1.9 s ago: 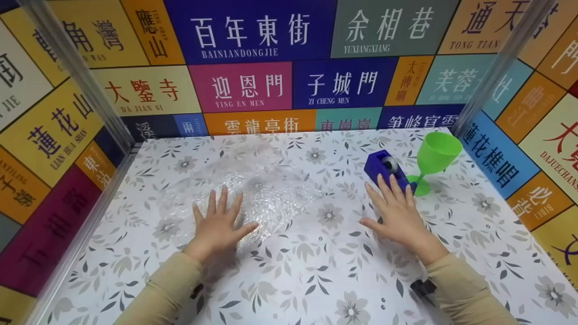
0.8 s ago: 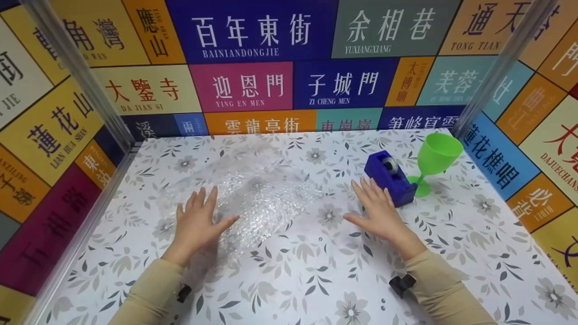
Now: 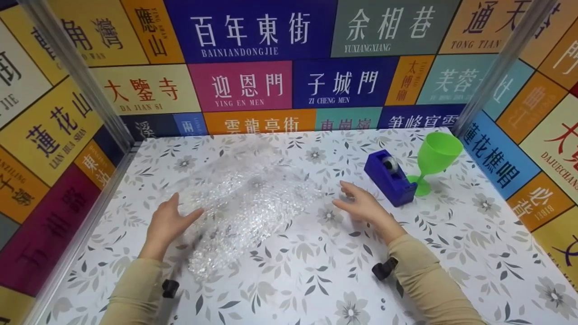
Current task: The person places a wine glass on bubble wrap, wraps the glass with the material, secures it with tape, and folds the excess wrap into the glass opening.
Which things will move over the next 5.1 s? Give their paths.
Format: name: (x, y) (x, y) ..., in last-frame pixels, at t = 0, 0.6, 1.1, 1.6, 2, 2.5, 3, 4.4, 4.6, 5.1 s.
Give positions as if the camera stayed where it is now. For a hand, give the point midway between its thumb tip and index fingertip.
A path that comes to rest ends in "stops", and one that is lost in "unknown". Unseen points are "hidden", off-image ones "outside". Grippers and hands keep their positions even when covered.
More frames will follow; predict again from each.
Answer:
clear bubble wrap sheet: (241, 205) (241, 205) (241, 205) (241, 205) (239, 208) (240, 210) (251, 209) (295, 200) (297, 199) (299, 198)
left hand: (195, 197) (182, 198) (175, 203) (174, 206) (176, 210) (172, 215) (184, 201) (236, 173) (238, 172) (257, 191)
right hand: (342, 187) (335, 182) (329, 180) (325, 180) (324, 186) (327, 193) (340, 189) (381, 208) (381, 212) (380, 218)

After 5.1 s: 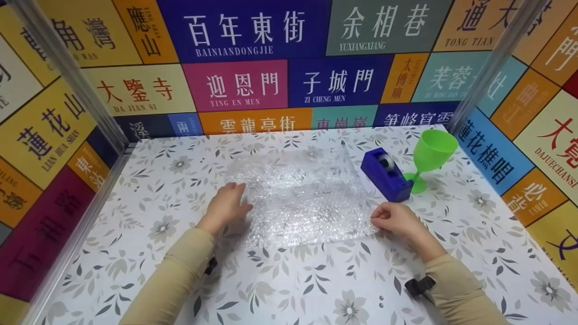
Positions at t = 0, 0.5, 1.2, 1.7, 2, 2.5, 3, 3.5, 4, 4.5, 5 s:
green plastic wine glass: (430, 157) (430, 157) (430, 157) (430, 157) (430, 157) (430, 157) (430, 157) (430, 157) (430, 158) (439, 162) (450, 163)
left hand: (254, 190) (268, 207) unknown
right hand: (377, 216) (381, 214) (407, 196) (429, 186) (433, 179) (431, 174) (428, 171) (424, 168) (422, 168) (428, 172) (440, 172)

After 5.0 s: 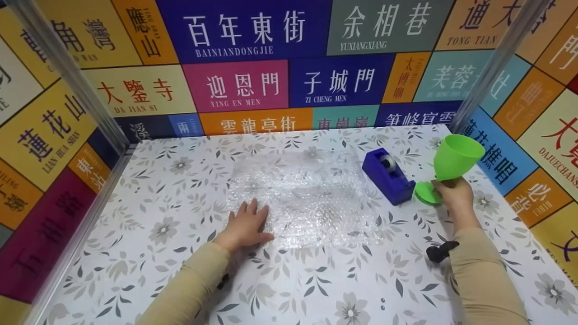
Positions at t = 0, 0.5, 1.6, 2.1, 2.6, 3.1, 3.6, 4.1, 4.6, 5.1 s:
green plastic wine glass: (452, 163) (461, 160) (468, 144) (450, 138) (423, 140) (394, 145) (366, 152) (341, 160) (323, 167) (309, 173)
right hand: (442, 172) (446, 171) (446, 159) (430, 155) (408, 158) (382, 161) (359, 170) (338, 178) (323, 186) (309, 194)

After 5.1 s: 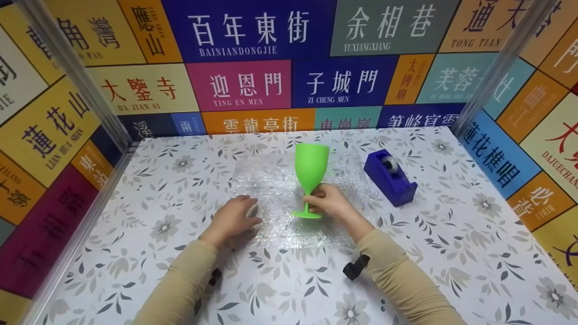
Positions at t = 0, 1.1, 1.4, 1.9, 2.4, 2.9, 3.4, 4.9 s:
green plastic wine glass: (311, 173) (279, 187) (273, 189) (265, 194) (261, 195) stops
left hand: (265, 205) (236, 189) (234, 189) (233, 189) (232, 188) (234, 186) (235, 185) (245, 183)
right hand: (311, 194) (281, 209) (276, 212) (269, 217) stops

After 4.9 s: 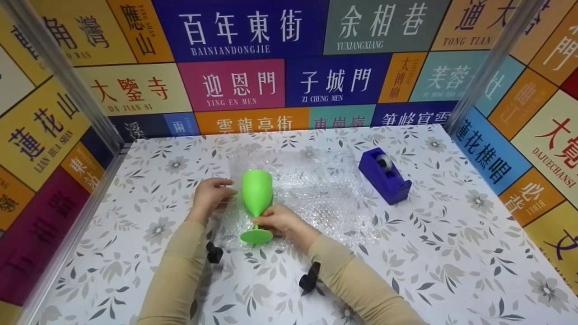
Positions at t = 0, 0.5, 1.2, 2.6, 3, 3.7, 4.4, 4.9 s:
green plastic wine glass: (256, 199) (258, 199) (259, 199) (263, 198) (263, 198) (267, 198) (270, 198) (273, 198)
left hand: (240, 183) (245, 182) (261, 185) (271, 186) (273, 185) (276, 189) (288, 192) (290, 197)
right hand: (261, 218) (262, 218) (263, 218) (268, 217) (286, 183) (292, 172) (294, 174) (294, 177)

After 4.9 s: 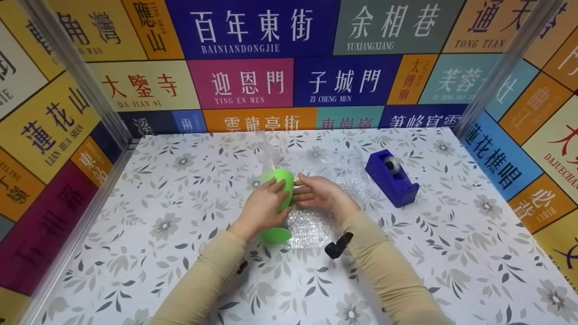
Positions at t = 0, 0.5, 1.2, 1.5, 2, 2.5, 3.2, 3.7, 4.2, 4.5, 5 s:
left hand: (296, 197) (296, 198) (300, 197) (296, 189) (285, 184) (293, 189) (299, 189) (301, 190) (302, 190) (304, 191) (300, 185)

